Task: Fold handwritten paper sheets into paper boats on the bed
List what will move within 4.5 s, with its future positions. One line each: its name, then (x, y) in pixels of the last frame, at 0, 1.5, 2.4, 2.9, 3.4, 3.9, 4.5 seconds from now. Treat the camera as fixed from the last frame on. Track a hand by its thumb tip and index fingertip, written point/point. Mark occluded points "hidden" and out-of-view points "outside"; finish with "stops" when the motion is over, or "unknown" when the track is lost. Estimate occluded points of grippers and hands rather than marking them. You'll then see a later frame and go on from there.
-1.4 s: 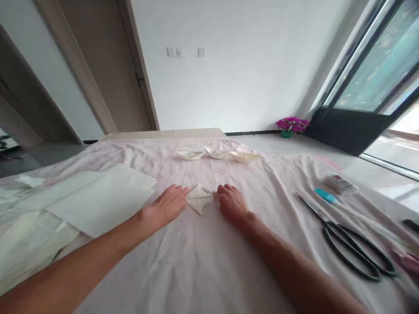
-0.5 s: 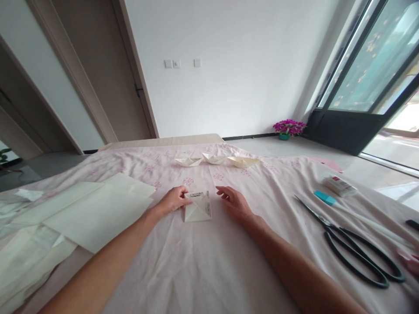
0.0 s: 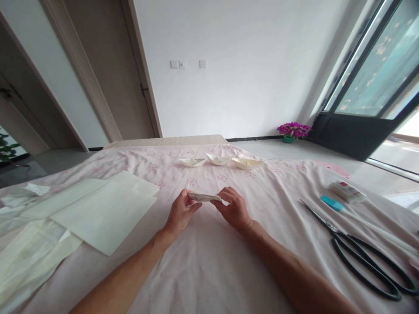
left hand: (202, 202)/(196, 194) (190, 205)/(191, 206) (193, 203)/(191, 206) (192, 203)/(190, 204) (191, 202)/(200, 193) (202, 216)/(210, 203) (199, 220)/(209, 207)
right hand: (214, 199)/(214, 202) (215, 204)/(216, 207) (214, 201)/(217, 204) (214, 200)/(217, 204) (212, 201)/(215, 199) (212, 202)/(214, 195) (224, 201)/(215, 193)

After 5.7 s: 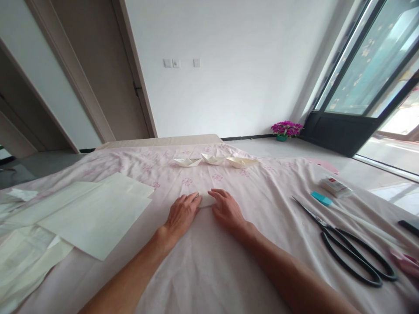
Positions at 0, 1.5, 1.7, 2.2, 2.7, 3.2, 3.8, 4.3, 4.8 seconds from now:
folded cream paper boat: (206, 200) (202, 207) (200, 209) (200, 211) (201, 208) stops
left hand: (196, 206)/(204, 198) (192, 204)/(202, 195) (188, 210)/(199, 202) (201, 213)/(200, 201) (204, 215)/(201, 198) (198, 217)/(195, 201) (195, 204)/(196, 197) (194, 203)/(200, 197) (191, 202)/(198, 194)
right hand: (218, 207)/(208, 193) (211, 203)/(205, 197) (206, 210)/(202, 204) (204, 211)/(199, 207) (206, 207)/(200, 195) (206, 208)/(206, 201) (202, 203)/(198, 200) (203, 200)/(197, 200) (205, 195)/(203, 200)

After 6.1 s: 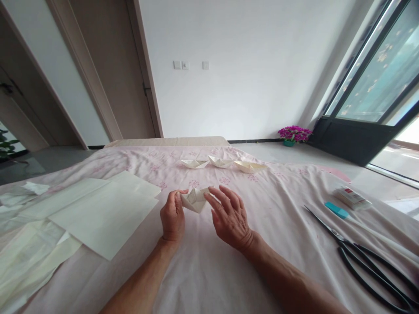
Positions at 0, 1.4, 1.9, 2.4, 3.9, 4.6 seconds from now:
folded cream paper boat: (196, 200) (196, 209) (195, 204) (202, 198) (192, 210) (192, 220)
left hand: (179, 195)/(185, 193) (178, 196)/(184, 199) (170, 193)/(176, 196) (187, 196)/(190, 195) (190, 207)/(189, 200) (190, 211)/(194, 207)
right hand: (216, 209)/(206, 195) (203, 215)/(207, 215) (209, 208)/(211, 210) (217, 203)/(221, 195) (194, 218)/(202, 225) (197, 205)/(194, 214)

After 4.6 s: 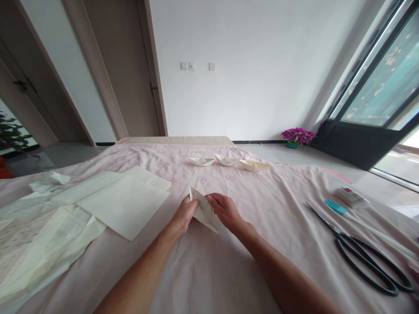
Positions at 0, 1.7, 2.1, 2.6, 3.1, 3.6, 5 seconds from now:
folded cream paper boat: (204, 210) (201, 203) (202, 196) (204, 215) (196, 213) (198, 194) (205, 208)
left hand: (202, 202)/(204, 199) (194, 185)/(202, 189) (201, 190)/(202, 193) (194, 186)/(200, 194) (182, 184)/(188, 195) (194, 186)/(194, 186) (205, 196)/(208, 192)
right hand: (209, 197)/(206, 205) (210, 206)/(203, 204) (207, 203)/(213, 211) (197, 214)/(204, 218) (199, 226)/(201, 230) (210, 211)/(213, 217) (208, 200)/(212, 206)

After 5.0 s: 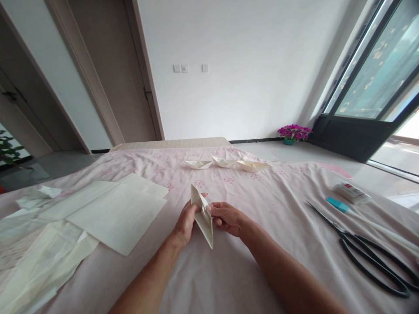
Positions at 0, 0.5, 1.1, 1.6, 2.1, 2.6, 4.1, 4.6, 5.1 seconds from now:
folded cream paper boat: (203, 215) (209, 212) (211, 211) (211, 213) (210, 211) (209, 208) (203, 207) (207, 212) (200, 209)
left hand: (202, 203)/(205, 198) (203, 198)/(210, 206) (208, 204)/(208, 210) (209, 202)/(207, 210) (209, 201)/(208, 207) (209, 205)/(207, 207) (200, 201)/(200, 207) (200, 201)/(201, 204) (193, 201)/(194, 204)
right hand: (205, 207)/(210, 213) (209, 206)/(209, 209) (211, 202)/(214, 211) (212, 207)/(214, 208) (208, 204)/(215, 209) (210, 205)/(212, 208) (210, 209)/(204, 205) (218, 207)/(213, 211) (203, 223)/(206, 212)

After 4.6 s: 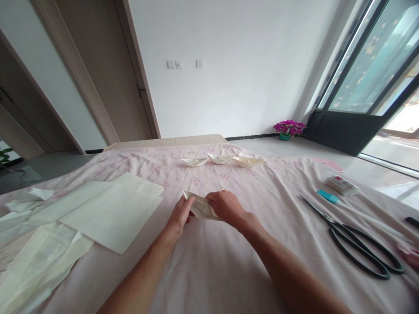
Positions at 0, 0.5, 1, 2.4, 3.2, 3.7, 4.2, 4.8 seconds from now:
folded cream paper boat: (202, 208) (194, 205) (194, 204) (202, 197) (213, 165) stops
left hand: (195, 198)/(196, 201) (188, 198)/(190, 200) (184, 199)/(186, 199) (183, 198)/(181, 195) (183, 196)/(182, 197) (181, 193)/(184, 197) (185, 199)/(187, 203) (168, 214)/(175, 206)
right hand: (213, 202)/(208, 206) (198, 218)/(201, 208) (205, 210)/(208, 212) (225, 193)/(221, 196) (229, 164)/(227, 165) (229, 165)/(225, 164) (228, 199)/(226, 191) (224, 216)/(223, 204)

